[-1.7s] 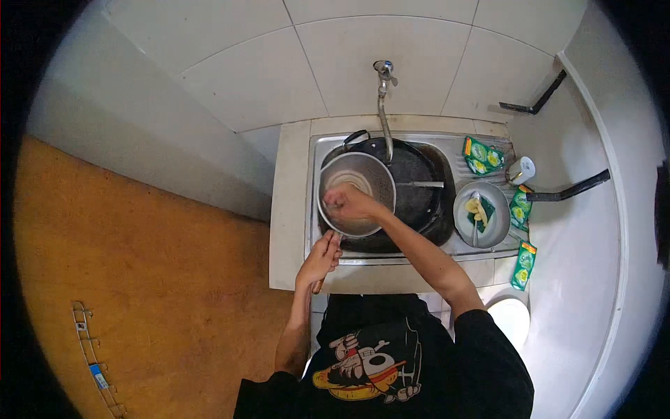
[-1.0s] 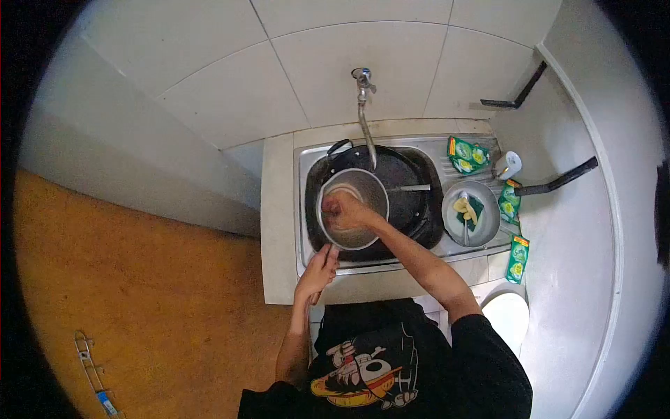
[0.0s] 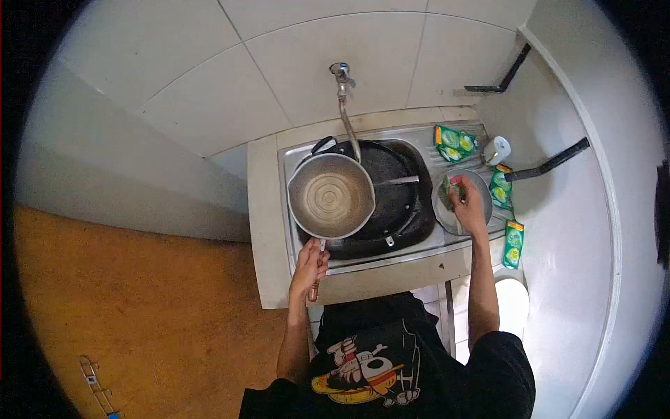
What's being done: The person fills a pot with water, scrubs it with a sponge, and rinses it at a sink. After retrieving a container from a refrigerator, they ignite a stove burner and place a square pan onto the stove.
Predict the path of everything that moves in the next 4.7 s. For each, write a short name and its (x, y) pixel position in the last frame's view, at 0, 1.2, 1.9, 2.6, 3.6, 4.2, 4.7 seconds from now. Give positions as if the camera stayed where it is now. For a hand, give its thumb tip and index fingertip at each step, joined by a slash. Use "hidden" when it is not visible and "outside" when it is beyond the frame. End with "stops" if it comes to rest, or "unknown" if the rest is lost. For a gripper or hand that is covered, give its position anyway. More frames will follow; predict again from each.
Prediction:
metal saucepan with wooden handle: (331, 196) (318, 186) (337, 180) (318, 173) (341, 190) (332, 189) (350, 203)
light green scouring pad: (448, 195) (459, 209) stops
left hand: (317, 237)/(326, 243) (315, 228)/(316, 234) (336, 220)/(336, 222) (323, 220)/(315, 211) (340, 223)/(346, 239) (326, 224)/(332, 236) (334, 235)/(346, 241)
right hand: (450, 188)/(453, 179) (346, 152)/(354, 162) (363, 167)/(362, 170) (357, 173)/(360, 182) (371, 197)/(374, 216) (361, 182)/(364, 193) (383, 192)/(389, 202)

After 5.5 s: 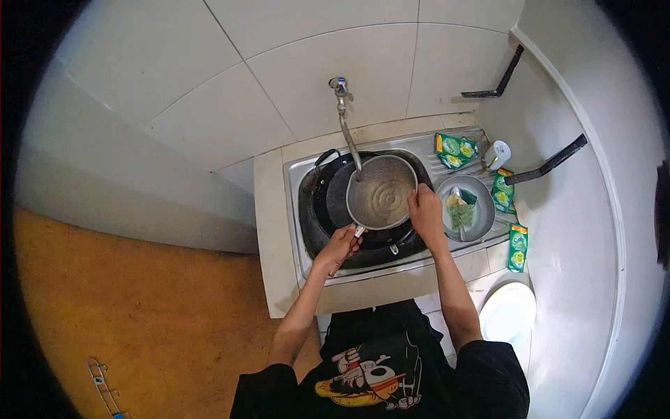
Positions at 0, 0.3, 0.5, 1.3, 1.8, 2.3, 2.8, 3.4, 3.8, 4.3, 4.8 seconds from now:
metal saucepan with wooden handle: (382, 193) (383, 184) (372, 184) (308, 191) (324, 194) (353, 196) (423, 174) (400, 191) (375, 189) (364, 193) (368, 193)
left hand: (354, 222)/(363, 232) (355, 211)/(357, 223) (348, 211)/(348, 221) (303, 235)/(296, 230) (327, 241)/(333, 241) (370, 246)/(385, 246) (350, 175)/(358, 177) (316, 160)/(322, 178) (309, 151)/(317, 164) (330, 128)/(329, 120) (359, 101)/(357, 90)
right hand: (411, 191)/(416, 194) (417, 192)/(420, 195) (403, 190)/(407, 193) (341, 177)/(348, 181) (357, 221)/(361, 240) (379, 257)/(383, 263) (448, 233)/(456, 235) (418, 235)/(422, 246) (401, 226)/(409, 240) (391, 233)/(402, 245) (392, 234)/(403, 246)

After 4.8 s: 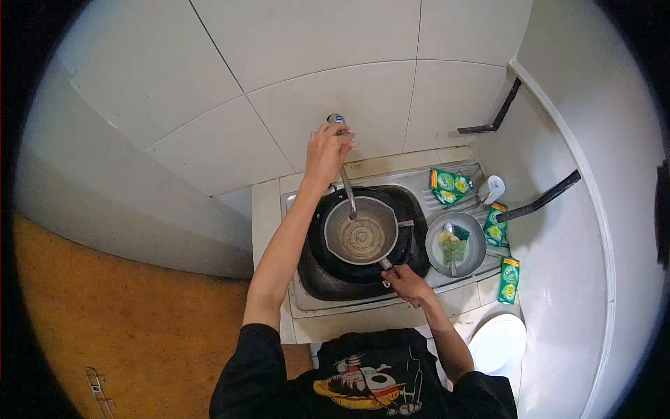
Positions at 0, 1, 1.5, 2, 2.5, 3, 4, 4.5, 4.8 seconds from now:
left hand: (354, 143)/(353, 132) (356, 133)/(354, 130) (359, 129)/(357, 129) (359, 130)/(358, 129) (360, 127)/(358, 127) stops

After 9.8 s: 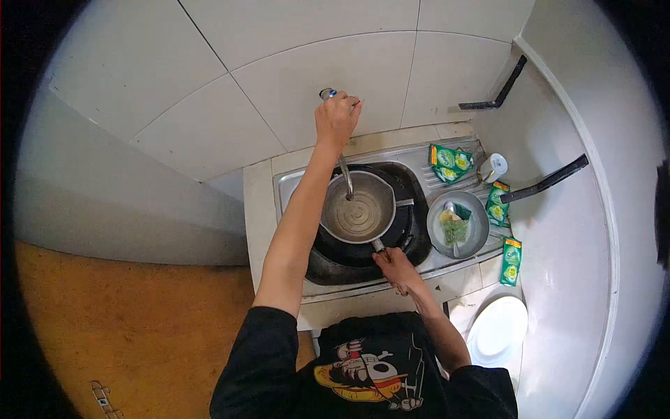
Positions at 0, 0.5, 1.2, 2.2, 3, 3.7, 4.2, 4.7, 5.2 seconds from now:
metal saucepan with wooden handle: (358, 207) (358, 206) (361, 207) (380, 222) (394, 251) (427, 279) (474, 355) outside outside
chrome faucet handle: (339, 102) (339, 102) (331, 103) (329, 101) (331, 99) (323, 100) (323, 100) (323, 100) hidden
left hand: (362, 102)/(356, 100) (359, 106)/(352, 102) (332, 117)/(333, 105) (320, 113)/(321, 105) (321, 110)/(323, 100) (321, 111)/(320, 99) (455, 264)/(459, 255) (470, 417)/(466, 416) outside
right hand: (375, 253)/(383, 264) (376, 253)/(384, 262) (377, 250)/(387, 263) (388, 273)/(394, 284) (391, 307)/(396, 323) (408, 334)/(405, 351) (434, 393)/(423, 403) outside outside

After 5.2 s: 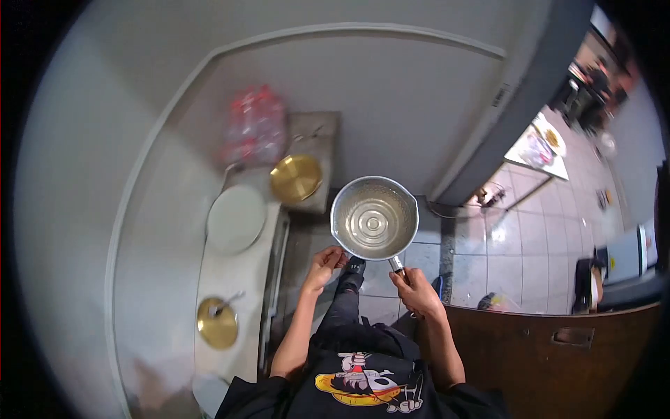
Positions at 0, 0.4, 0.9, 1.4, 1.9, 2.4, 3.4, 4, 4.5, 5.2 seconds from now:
metal saucepan with wooden handle: (374, 218) (491, 172) (563, 203) (605, 225) (623, 196) (611, 133) (540, 40) (495, 20) (478, 22) (478, 22)
left hand: (340, 248)/(346, 251) (432, 157)/(443, 167) (529, 209)/(529, 213) (589, 219)/(585, 225) (614, 190)/(612, 196) (606, 143)/(605, 145) (548, 53)/(545, 54) (511, 29)/(507, 31) (496, 26)/(492, 28) (495, 25)/(492, 27)
right hand: (392, 273)/(401, 285) (479, 213)/(479, 230) (549, 221)/(544, 231) (596, 234)/(593, 238) (619, 207)/(619, 212) (616, 149)/(617, 153) (550, 50)/(552, 53) (506, 28)/(508, 31) (490, 28)/(492, 30) (489, 28)/(492, 30)

